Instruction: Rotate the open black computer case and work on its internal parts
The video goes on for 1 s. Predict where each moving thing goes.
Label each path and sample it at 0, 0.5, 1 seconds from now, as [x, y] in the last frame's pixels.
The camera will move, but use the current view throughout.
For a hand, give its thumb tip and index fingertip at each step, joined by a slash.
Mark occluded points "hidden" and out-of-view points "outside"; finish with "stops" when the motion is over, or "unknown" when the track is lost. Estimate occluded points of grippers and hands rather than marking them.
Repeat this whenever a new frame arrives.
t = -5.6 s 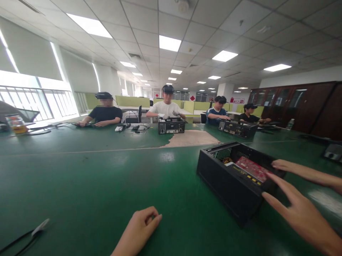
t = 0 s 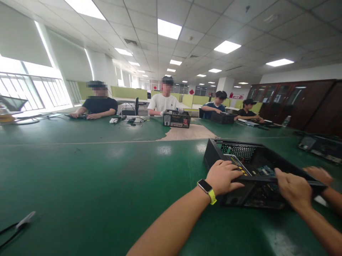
open black computer case with blue board: [256, 173] [218, 207] [187, 230]
left hand: [246, 186]/[243, 173] [167, 253]/[179, 230] [167, 225]/[164, 224]
right hand: [274, 169]/[277, 181] [248, 216]/[241, 212] [210, 242]/[213, 239]

